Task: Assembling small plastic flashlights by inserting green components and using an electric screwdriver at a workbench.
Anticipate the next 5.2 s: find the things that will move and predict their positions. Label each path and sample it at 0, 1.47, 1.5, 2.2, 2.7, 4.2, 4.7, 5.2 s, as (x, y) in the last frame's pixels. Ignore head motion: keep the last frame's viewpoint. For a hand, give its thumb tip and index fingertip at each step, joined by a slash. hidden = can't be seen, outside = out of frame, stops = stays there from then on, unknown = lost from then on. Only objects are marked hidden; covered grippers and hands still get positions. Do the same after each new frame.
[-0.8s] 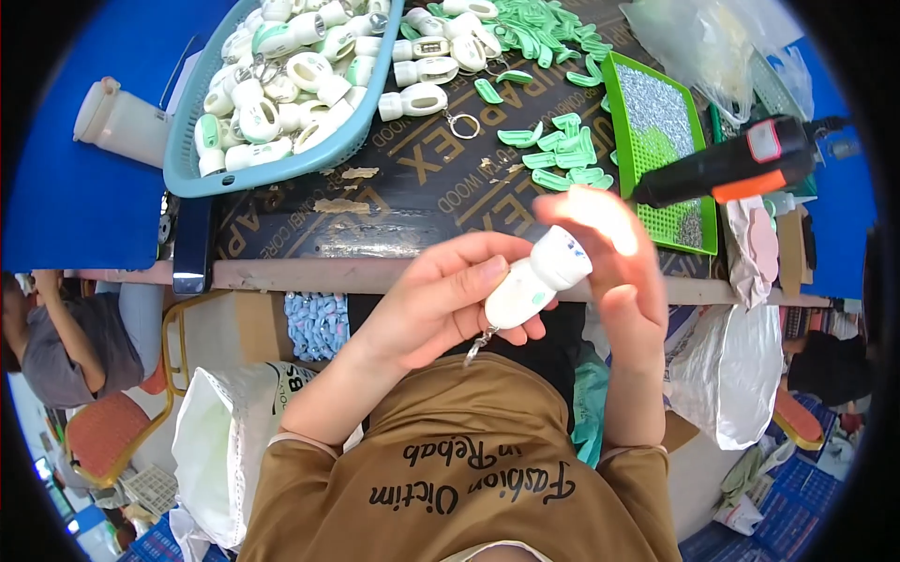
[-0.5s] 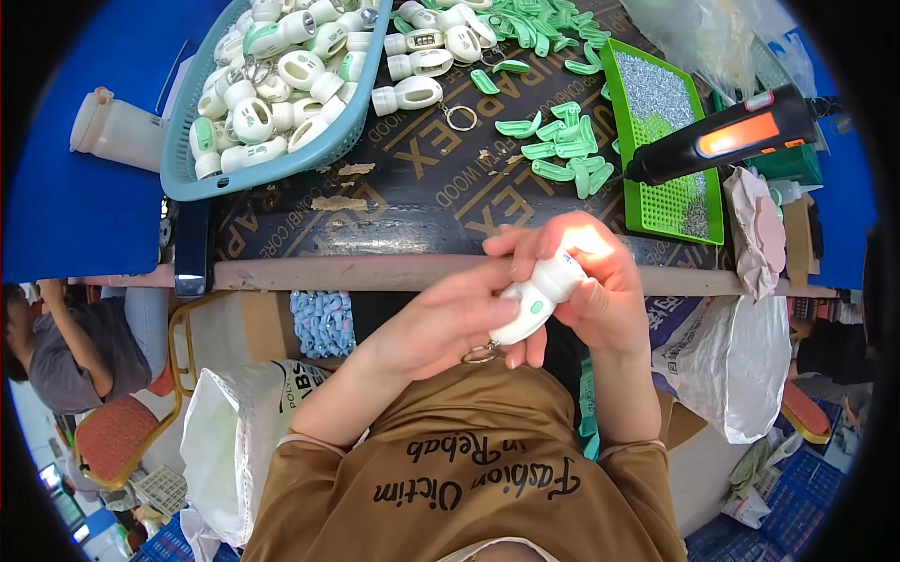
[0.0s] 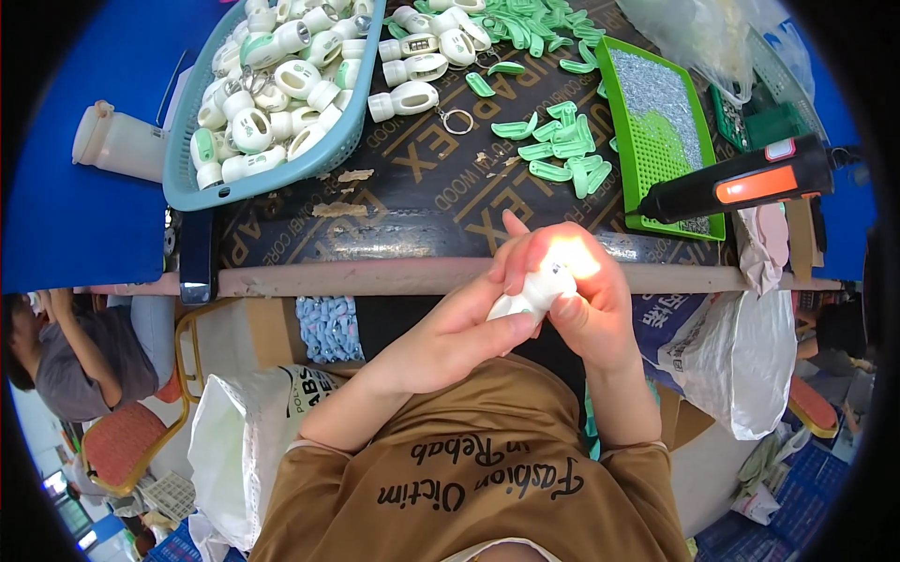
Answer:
white flashlight body: (457, 44) (457, 44) (457, 44) (457, 44) (448, 29) (478, 200) (477, 202) (487, 219)
white flashlight body: (456, 2) (456, 2) (456, 2) (456, 2) (456, 2) outside (483, 55) (527, 168)
white flashlight body: (412, 21) (412, 21) (412, 21) (412, 21) (412, 21) (412, 21) (408, 11) (494, 160)
left hand: (528, 316)/(547, 294) (523, 329)/(553, 284) (523, 330)/(554, 284) (232, 70)/(200, 38) (454, 232)/(459, 219) (472, 239)/(479, 197) (467, 242)/(476, 198) (469, 245)/(488, 217)
right hand: (569, 306)/(527, 258) (568, 326)/(534, 217) (568, 326)/(534, 217) (488, 149)/(488, 125) (437, 37)/(460, 10) (468, 14)/outside (422, 30)/(429, 18) (508, 191)/(518, 140)

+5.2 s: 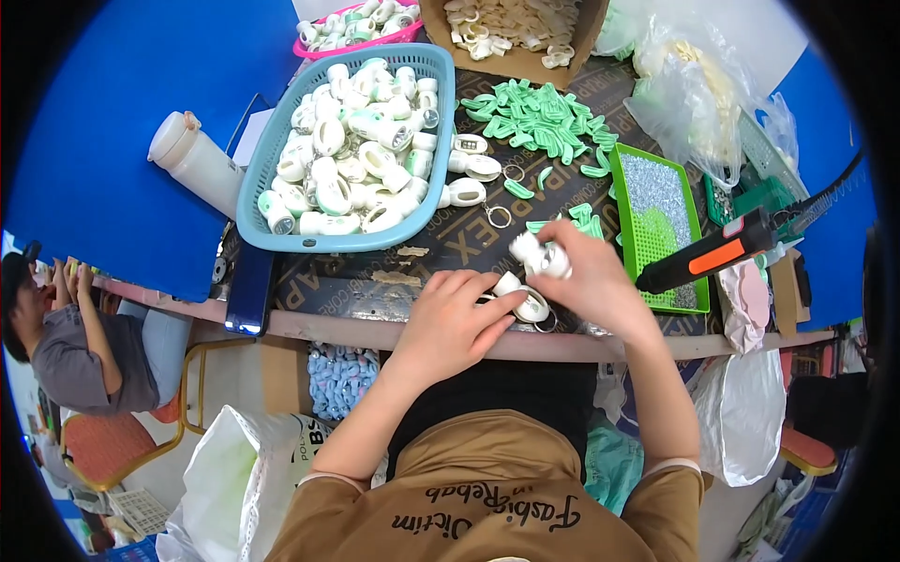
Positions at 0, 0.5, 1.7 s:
white flashlight body: (554, 260) (568, 283) (578, 299)
white flashlight body with key ring: (463, 192) hidden (488, 265)
white flashlight body with key ring: (477, 166) (455, 177) (487, 225)
white flashlight body with exposed batteries: (468, 143) (458, 159) (463, 200)
left hand: (502, 320)/(520, 298) (496, 320)/(504, 291) (503, 244)/(490, 204)
right hand: (537, 278)/(547, 236) (451, 213)/(447, 125) (581, 326)/(584, 298)

